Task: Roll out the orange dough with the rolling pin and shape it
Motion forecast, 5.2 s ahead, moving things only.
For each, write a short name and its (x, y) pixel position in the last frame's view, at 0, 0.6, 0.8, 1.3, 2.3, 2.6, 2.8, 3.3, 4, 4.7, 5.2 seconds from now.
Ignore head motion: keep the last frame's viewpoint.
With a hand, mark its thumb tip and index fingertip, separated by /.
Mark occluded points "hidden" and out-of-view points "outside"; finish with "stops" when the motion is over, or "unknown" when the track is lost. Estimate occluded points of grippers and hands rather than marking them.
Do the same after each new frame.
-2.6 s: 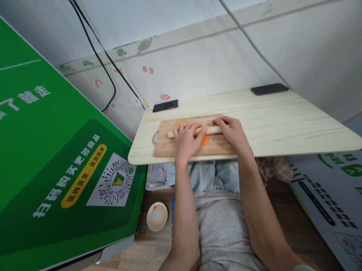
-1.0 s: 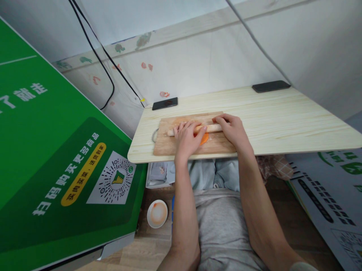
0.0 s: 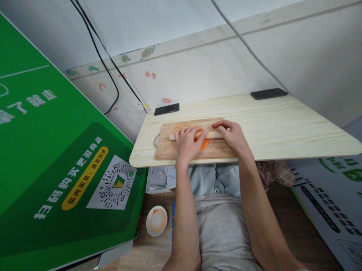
left hand: (204, 132)/(203, 132) (205, 132)/(203, 132) (205, 132)/(203, 131) (204, 132)/(203, 131) (204, 131)/(203, 131) (204, 132)/(204, 131) (205, 134)/(205, 133) (208, 135)/(205, 132) (207, 140)/(205, 132) (206, 136)/(204, 131) (206, 135)/(204, 131)

